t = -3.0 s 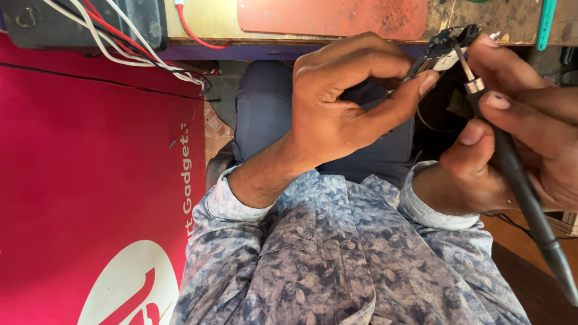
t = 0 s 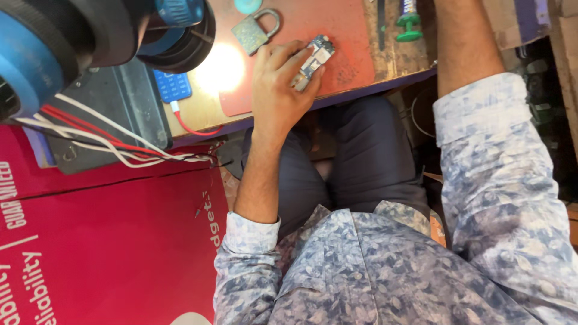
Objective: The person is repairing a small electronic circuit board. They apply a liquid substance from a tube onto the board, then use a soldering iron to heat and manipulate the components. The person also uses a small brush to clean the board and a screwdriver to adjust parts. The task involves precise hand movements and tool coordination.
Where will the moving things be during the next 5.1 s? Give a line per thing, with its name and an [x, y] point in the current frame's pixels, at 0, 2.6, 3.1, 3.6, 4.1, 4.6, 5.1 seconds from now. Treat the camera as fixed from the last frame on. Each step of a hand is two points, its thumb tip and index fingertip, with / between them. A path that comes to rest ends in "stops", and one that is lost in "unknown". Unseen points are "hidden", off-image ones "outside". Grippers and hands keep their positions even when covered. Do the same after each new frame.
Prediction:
green toothbrush: hidden hidden [361, 69] [339, 55] [339, 57] [340, 58] [347, 59]
left hand: [318, 69]/[310, 48] [323, 68]/[316, 55] [327, 66]/[317, 55] [325, 65]/[321, 55] [324, 63]/[320, 53] stops
right hand: [438, 11]/outside [459, 27]/[458, 15] [354, 78]/[360, 52] [354, 85]/[344, 56] [354, 91]/[343, 56] [352, 95]/[344, 57] [364, 87]/[354, 55]

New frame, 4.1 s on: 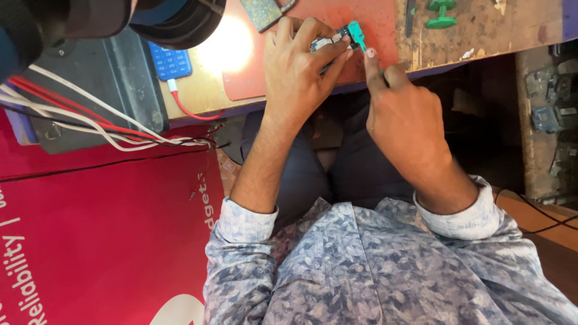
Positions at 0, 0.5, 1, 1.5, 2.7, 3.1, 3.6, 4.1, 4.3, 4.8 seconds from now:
small phone circuit board: [329, 44] [327, 45] [328, 46] [346, 44] [352, 56] [388, 130] [398, 151] [393, 152] [391, 153] [390, 159]
green toothbrush: [363, 47] [365, 47] [375, 49] [366, 40] hidden [453, 33] stops
left hand: [348, 52]/[345, 40] [348, 51]/[345, 39] [346, 49]/[341, 38] [348, 56]/[350, 43] [361, 69]/[348, 27] [395, 141]/[383, 96] [405, 165]/[393, 121] [399, 163]/[390, 120] [399, 166]/[390, 122] [379, 154]/[382, 143]
right hand: [376, 86]/[368, 46] [373, 91]/[370, 48] [388, 83]/[382, 47] [365, 100]/[371, 52] [443, 34]/[451, 29] [432, 115]/[431, 100] [445, 139]/[442, 125] [443, 123]/[434, 120] [443, 125]/[432, 125] [421, 148]/[425, 138]

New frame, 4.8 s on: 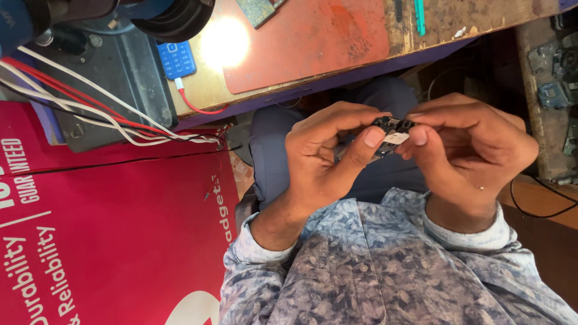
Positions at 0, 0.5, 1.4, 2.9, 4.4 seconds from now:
small phone circuit board: [387, 137] [372, 112] [309, 113] [339, 87] [372, 140]
black charging cable: hidden hidden hidden outside [398, 58]
left hand: [375, 133]/[378, 122] [371, 120]/[372, 103] [307, 99]/[311, 91] [364, 97]/[357, 59] [377, 160]/[394, 128]
right hand: [417, 124]/[421, 114] [402, 95]/[401, 90] outside outside [455, 112]/[449, 91]

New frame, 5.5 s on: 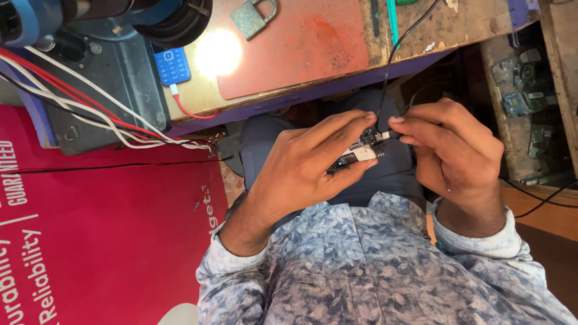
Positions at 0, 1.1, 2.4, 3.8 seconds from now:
left hand: [370, 165]/[369, 116] [370, 160]/[362, 119] [368, 162]/[358, 122] [370, 162]/[359, 128]
right hand: [410, 124]/[400, 117] [409, 116]/[396, 111] [412, 126]/[389, 115] [396, 130]/[386, 120]

